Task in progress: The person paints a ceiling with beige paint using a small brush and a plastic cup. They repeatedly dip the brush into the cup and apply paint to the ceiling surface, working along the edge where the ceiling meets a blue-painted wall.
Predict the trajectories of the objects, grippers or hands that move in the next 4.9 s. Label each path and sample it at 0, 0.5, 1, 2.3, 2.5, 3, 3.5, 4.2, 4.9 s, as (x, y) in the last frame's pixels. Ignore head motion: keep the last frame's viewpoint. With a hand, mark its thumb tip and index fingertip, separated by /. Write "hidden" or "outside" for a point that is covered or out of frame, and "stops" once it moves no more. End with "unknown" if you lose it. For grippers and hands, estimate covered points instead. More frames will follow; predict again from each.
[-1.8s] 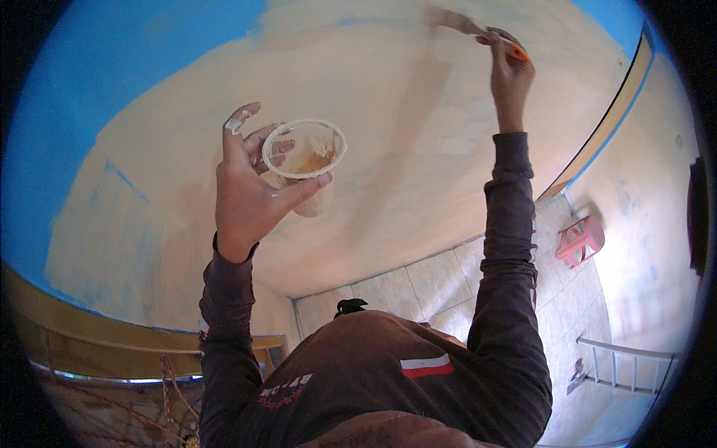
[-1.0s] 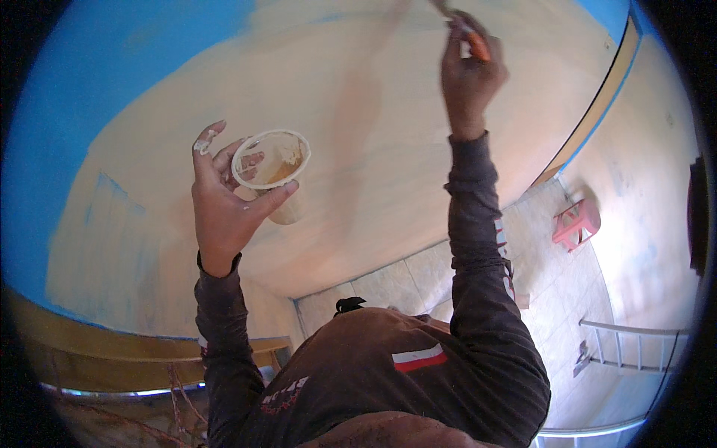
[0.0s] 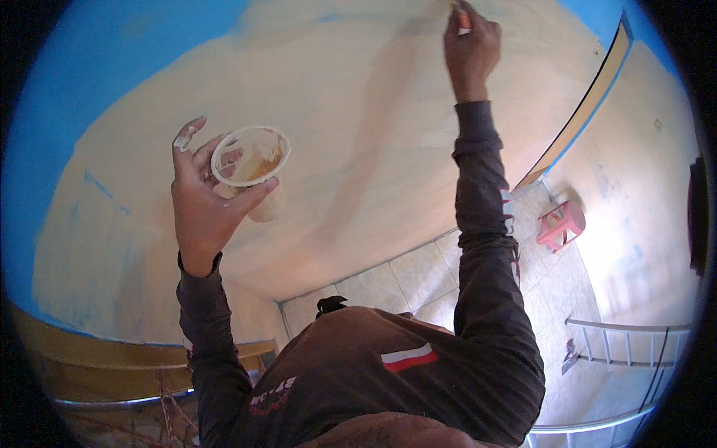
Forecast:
clear plastic paint cup: (253, 167) (257, 165) (248, 164) (246, 182) (250, 183) (243, 185) (223, 160) (248, 176) (244, 173)
paintbrush with orange handle: (462, 17) (492, 5) outside outside (520, 1) outside outside outside outside
left hand: (264, 180)/(205, 119) (272, 181)/(211, 115) (265, 179)/(201, 116) (262, 197)/(199, 137) (258, 201)/(201, 142) (257, 199)/(198, 145) (243, 182)/(179, 124) (267, 190)/(203, 135) (265, 194)/(196, 133)
right hand: (456, 8)/(461, 1) outside outside outside outside outside outside outside outside

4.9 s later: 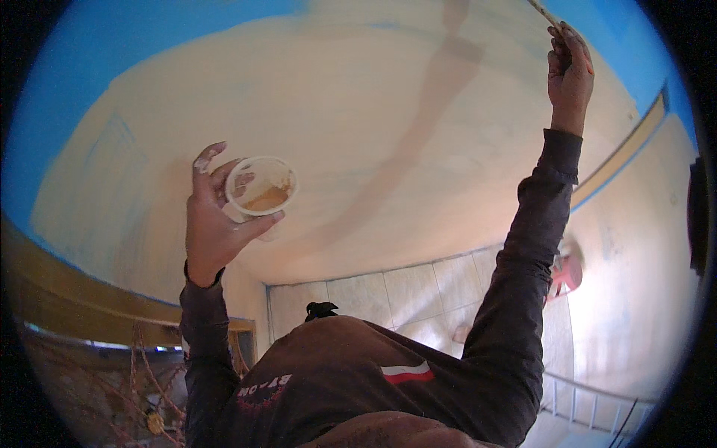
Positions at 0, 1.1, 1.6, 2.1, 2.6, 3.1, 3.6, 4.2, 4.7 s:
clear plastic paint cup: (261, 190) (256, 205) (261, 203) (258, 211) (255, 219) (251, 210) (265, 202) (284, 224) (288, 220)
paintbrush with orange handle: (552, 20) outside (557, 51) (535, 45) (466, 23) (363, 14) (363, 76) (293, 208) (309, 194)
left hand: (276, 212)/(224, 144) (272, 230)/(218, 164) (276, 228)/(229, 160) (269, 235)/(226, 169) (270, 243)/(221, 180) (270, 235)/(215, 171) (283, 229)/(232, 165) (303, 249)/(260, 188) (305, 244)/(256, 187)
right hand: (571, 35)/(560, 21) outside (567, 58)/(565, 55) (538, 36)/(537, 32) outside (346, 7)/(343, 1) (393, 80)/(386, 74) (300, 213)/(293, 206) (313, 191)/(308, 190)

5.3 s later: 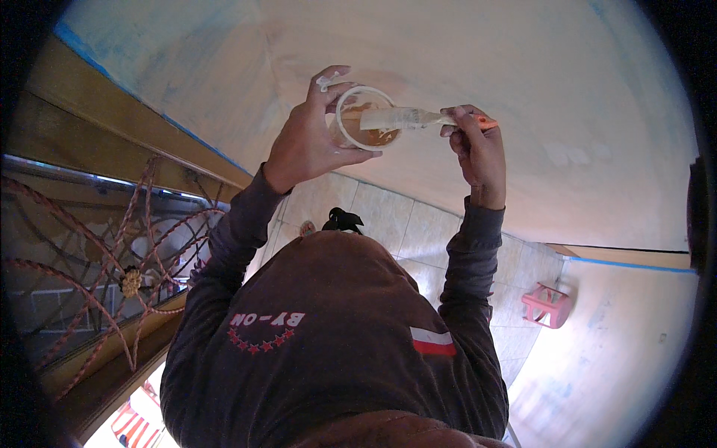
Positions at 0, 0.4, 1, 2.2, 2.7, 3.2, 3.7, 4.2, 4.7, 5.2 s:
clear plastic paint cup: (365, 119) (373, 118) (386, 108) outside outside outside outside outside outside (275, 12)
paintbrush with orange handle: (426, 118) (434, 118) (448, 107) outside outside hidden outside outside (612, 30) outside
left hand: (375, 156)/(345, 69) (382, 154)/(355, 63) (393, 142)/(365, 48) outside unknown
right hand: (457, 108)/(442, 112) (480, 104)/(453, 113) (495, 108)/(468, 115) outside unknown

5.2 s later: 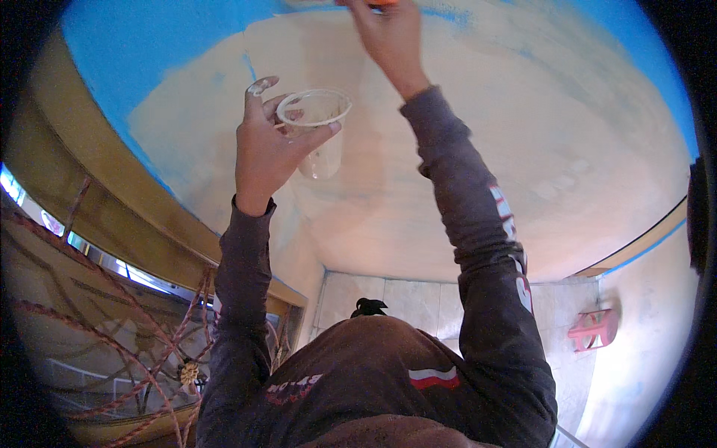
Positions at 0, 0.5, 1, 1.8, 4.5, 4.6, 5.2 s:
clear plastic paint cup: (317, 128) (307, 132) (377, 124) (359, 139) (406, 146) (407, 162) (372, 160)
paintbrush with orange handle: (376, 2) (434, 6) (568, 69) hidden hidden hidden outside
left hand: (330, 125)/(280, 79) (318, 129)/(269, 85) (391, 127)/(346, 68) (378, 138)/(311, 88) (438, 168)/(366, 114) (438, 184)/(365, 123) (397, 182)/(324, 128)
right hand: outside outside (581, 78)/(575, 72) outside unknown

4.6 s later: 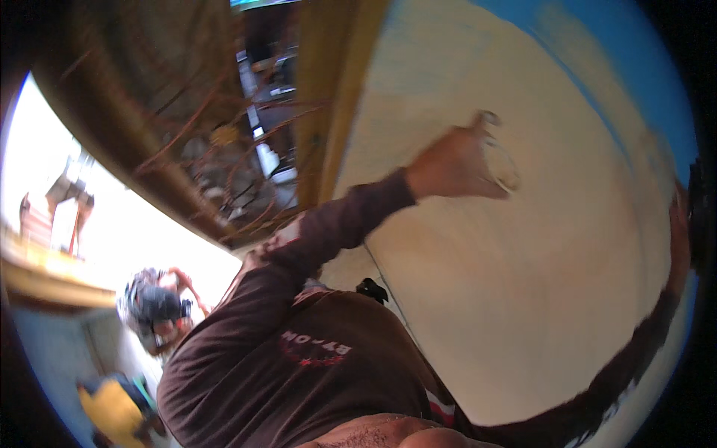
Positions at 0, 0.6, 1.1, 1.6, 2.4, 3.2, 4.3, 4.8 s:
clear plastic paint cup: (496, 166) (479, 148) (475, 150) (481, 149) (476, 150) (485, 149) (493, 160) (495, 163)
paintbrush with orange handle: hidden (633, 90) (652, 122) (666, 153) hidden (653, 157) (670, 227) (661, 204)
left hand: (500, 196)/(495, 124) (479, 173)/(472, 106) (480, 176)/(474, 108) (477, 176)/(489, 109) (471, 172)/(478, 111) (479, 171)/(486, 110) (483, 184)/(501, 120) (485, 183)/(504, 121)
right hand: (674, 204)/(675, 182) (615, 73)/(610, 56) (598, 51)/(593, 38) (667, 173)/(665, 155) (579, 50)/(571, 34) (657, 176)/(654, 154) (671, 255)/(675, 234) (655, 207)/(659, 183)

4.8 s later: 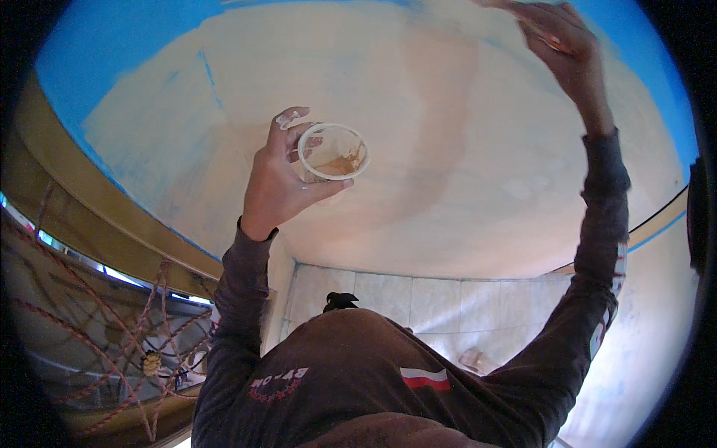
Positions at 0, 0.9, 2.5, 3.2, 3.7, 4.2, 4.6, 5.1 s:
clear plastic paint cup: (332, 156) (333, 155) (323, 158) (325, 161) (324, 158) (320, 161) (320, 159) (314, 164)
paintbrush with orange handle: (527, 20) (590, 50) hidden (610, 86) hidden hidden hidden outside
right hand: (522, 27)/(509, 4) (590, 70)/(592, 48) outside (609, 94)/(609, 85) outside outside outside outside

